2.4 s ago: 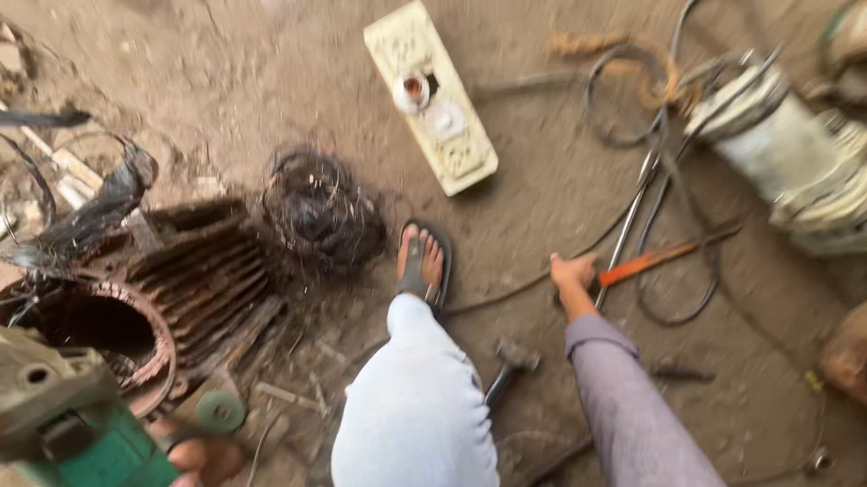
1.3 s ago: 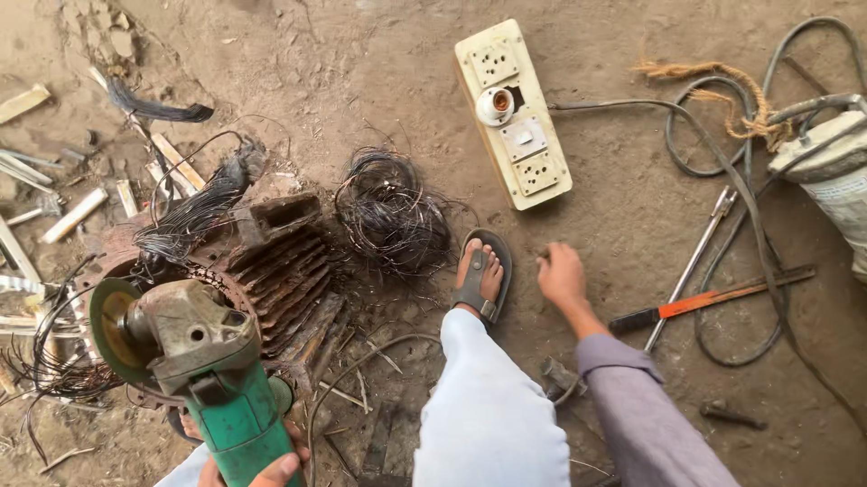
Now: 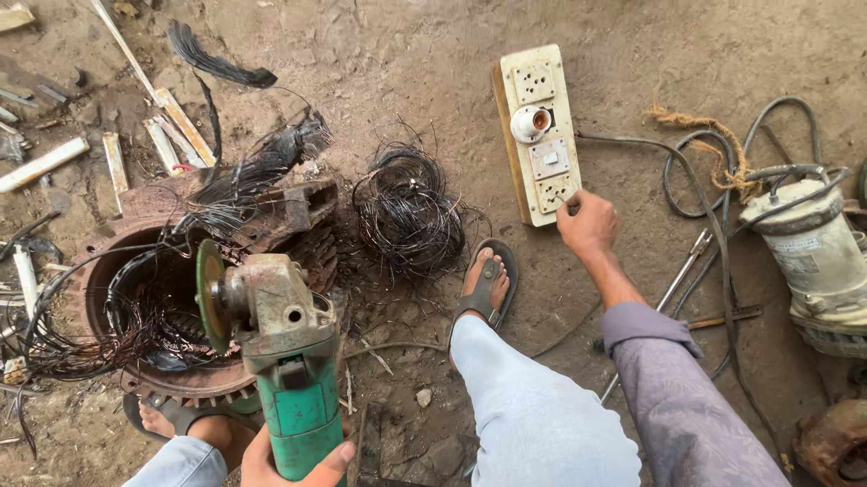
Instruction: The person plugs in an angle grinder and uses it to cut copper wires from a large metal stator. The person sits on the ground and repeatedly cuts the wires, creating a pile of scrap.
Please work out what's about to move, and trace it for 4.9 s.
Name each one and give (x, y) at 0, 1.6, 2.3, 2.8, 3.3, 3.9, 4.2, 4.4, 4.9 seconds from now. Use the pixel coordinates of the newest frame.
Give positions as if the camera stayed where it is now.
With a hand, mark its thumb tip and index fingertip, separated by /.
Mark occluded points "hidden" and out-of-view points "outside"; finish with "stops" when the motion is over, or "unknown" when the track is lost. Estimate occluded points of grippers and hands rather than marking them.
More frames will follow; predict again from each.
green angle grinder: (290, 360) (305, 361) (301, 365) hidden hidden (312, 373) (312, 369) (312, 369) (319, 367)
black grinder power cord: (580, 325) (589, 313) (590, 313) (565, 342) (570, 329) (593, 295) (594, 294) (590, 292) (587, 290)
right hand: (559, 200)/(565, 200) (565, 205)/(571, 204) (560, 207)/(566, 207) (565, 191)/(567, 196) (556, 183)/(562, 183) (560, 196)/(570, 193) (563, 200)/(571, 198) (561, 193)/(567, 191) (559, 192)/(562, 187)

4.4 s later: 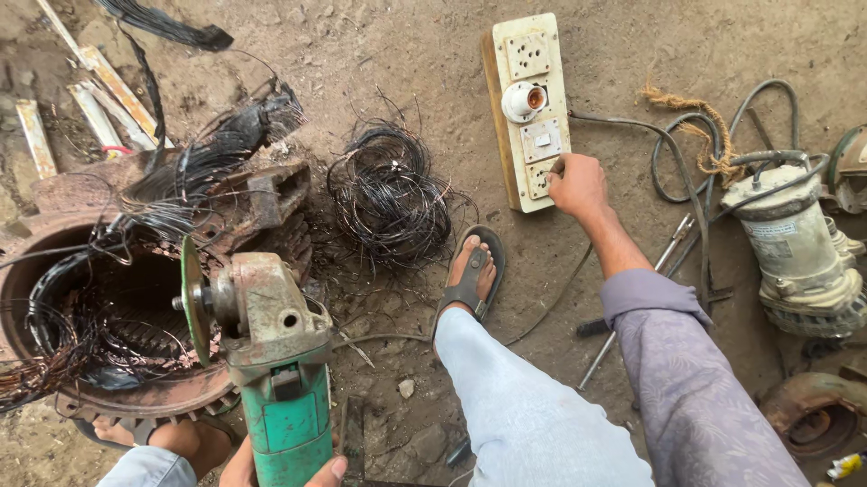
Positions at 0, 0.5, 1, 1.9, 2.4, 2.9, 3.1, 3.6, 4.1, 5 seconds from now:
green angle grinder: (280, 368) (288, 366) (298, 365) (324, 346) (242, 395) (246, 349) (245, 343) (256, 332) (244, 334) (221, 353)
left hand: (338, 451)/(302, 411) (342, 454)/(312, 413) (347, 452)/(317, 409) (369, 455)/(338, 394) outside/(332, 421) (354, 461)/(326, 390) (354, 451)/(333, 386) (351, 446)/(328, 382) (341, 430)/(309, 372) (327, 458)/(304, 402)
right hand: (546, 173)/(551, 170) (543, 172)/(546, 166) (545, 167)/(547, 164) (577, 110)/(570, 93) (275, 412)/(248, 354) (244, 365)/(254, 299) (238, 359)/(250, 298) (260, 330)/(273, 283) (256, 329)/(247, 328) (223, 348)/(234, 325)

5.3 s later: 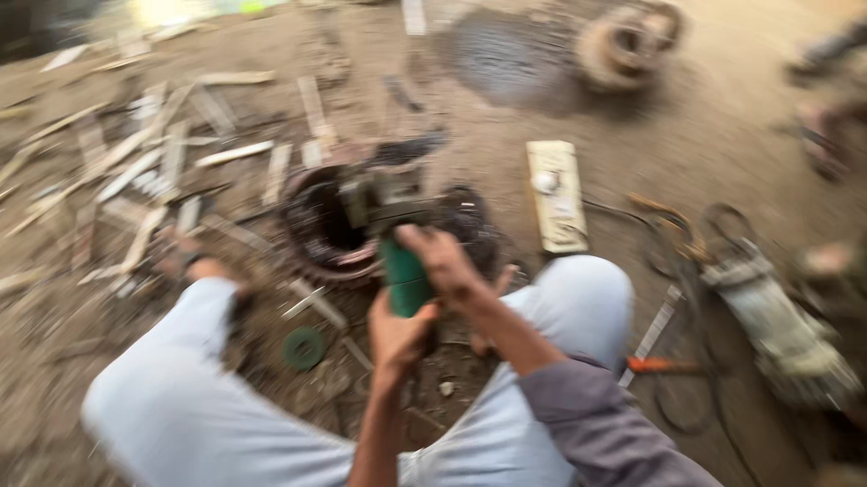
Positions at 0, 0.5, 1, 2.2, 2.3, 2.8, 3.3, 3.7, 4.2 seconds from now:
green angle grinder: (398, 241) (365, 242) (358, 243) (407, 237) (405, 240) (409, 240) (410, 237) (408, 237) (416, 237)
left hand: (436, 302)/(419, 289) (397, 305)/(383, 292) (389, 308)/(369, 299) (444, 302)/(425, 284) (443, 301)/(424, 283) (444, 303)/(424, 287) (444, 305)/(423, 285) (447, 303)/(428, 282) (453, 301)/(433, 279)
right hand: (406, 228)/(406, 235) (373, 234)/(367, 243) (377, 220)/(365, 227) (418, 234)/(402, 237) (417, 238)/(401, 235) (424, 238)/(407, 233) (424, 236)/(409, 234) (418, 239)/(404, 234) (423, 230)/(410, 233)

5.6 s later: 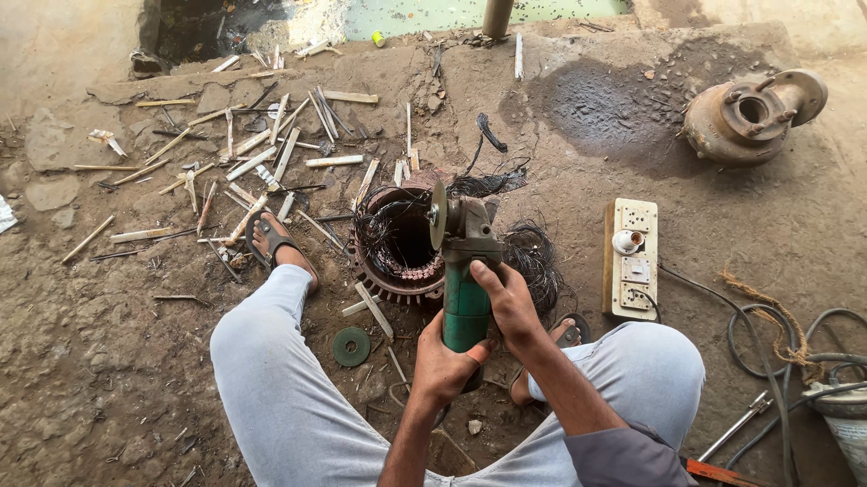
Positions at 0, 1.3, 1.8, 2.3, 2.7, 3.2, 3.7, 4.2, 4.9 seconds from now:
green angle grinder: (467, 272) (461, 272) (462, 275) (469, 277) (506, 255) (527, 269) (553, 270) (560, 272) (552, 278)
black grinder power cord: (656, 307) (656, 307) (656, 307) (656, 307) (656, 307) (656, 307) (656, 307) (702, 310) (685, 329)
left hand: (490, 346)/(474, 319) (490, 343)/(476, 311) (491, 347)/(474, 318) (486, 348)/(467, 321) (501, 333)/(482, 303) (523, 341)/(503, 317) (545, 343)/(528, 326) (548, 341)/(532, 323) (541, 336)/(518, 318)
right hand: (476, 266)/(465, 269) (466, 280)/(463, 265) (457, 289)/(459, 271) (461, 285)/(461, 270) (504, 281)/(507, 252) (678, 313)/(683, 293) (638, 311)/(631, 281) (645, 307)/(655, 300) (645, 342)/(644, 341)

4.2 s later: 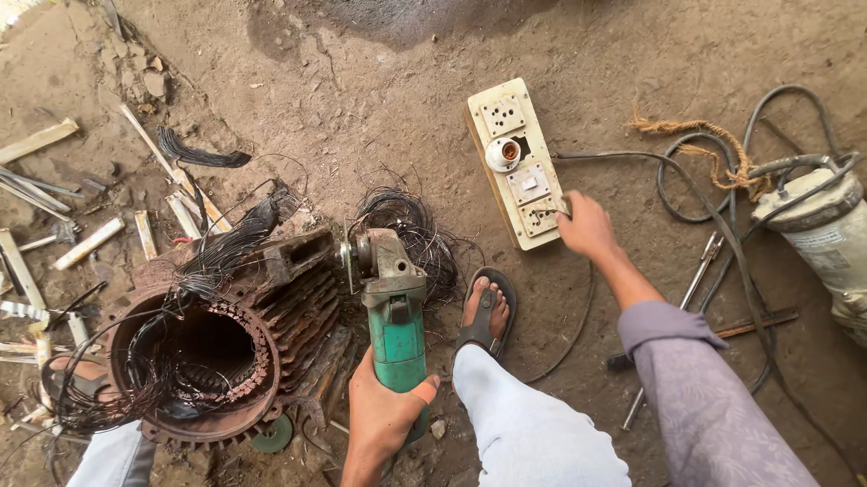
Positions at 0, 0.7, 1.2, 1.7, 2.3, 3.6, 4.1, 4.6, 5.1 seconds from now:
green angle grinder: (396, 311) (400, 302) (428, 185) (445, 174) (435, 186) (435, 186) (435, 186) (435, 186) (440, 178)
black grinder power cord: (589, 300) (574, 336) (548, 322) (554, 321) (531, 324) (503, 349) (515, 347) (546, 332) (557, 296)
left hand: (434, 380)/(410, 355) (431, 359)/(400, 340) (453, 233)/(415, 228) (445, 235)/(421, 196) (505, 276)/(510, 274) (476, 282)/(478, 280) (471, 290)/(477, 286) (483, 272)/(480, 268) (472, 215)/(414, 181)
right hand: (554, 208)/(562, 191) (565, 257)/(565, 253) (536, 240)/(534, 240) (543, 262)/(543, 255) (534, 285)/(529, 277) (496, 295)/(496, 301) (503, 306)/(500, 310) (536, 279)/(535, 279) (570, 232)/(573, 229)

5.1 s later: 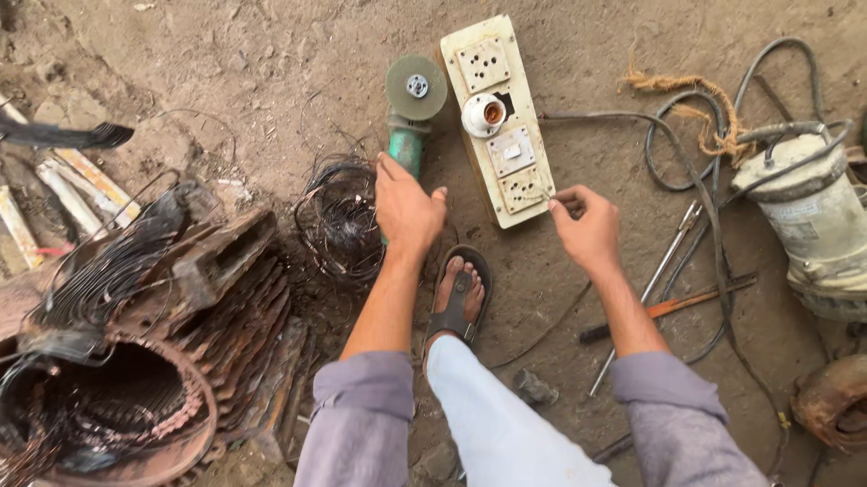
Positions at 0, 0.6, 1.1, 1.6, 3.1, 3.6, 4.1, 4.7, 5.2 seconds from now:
green angle grinder: (406, 142) (417, 209) (378, 270) (368, 272) (374, 278) (379, 284) (376, 281) (379, 278) (426, 217)
black grinder power cord: (566, 317) (590, 308) (567, 322) (557, 322) (568, 297) (546, 299) (544, 287) (532, 231) (532, 231)
left hand: (445, 184)/(373, 143) (448, 243)/(425, 228) (416, 304)/(397, 292) (402, 325)/(375, 288) (405, 350)/(337, 314) (418, 352)/(349, 315) (417, 349)/(351, 309) (426, 341)/(372, 299) (453, 294)/(432, 264)
right hand: (553, 202)/(556, 199) (556, 198)/(560, 194) (540, 206)/(545, 205) (530, 205)/(534, 203) (527, 184)/(533, 177) (529, 192)/(533, 188) (528, 184)/(533, 177) (494, 206)/(484, 209) (433, 239)/(426, 227)

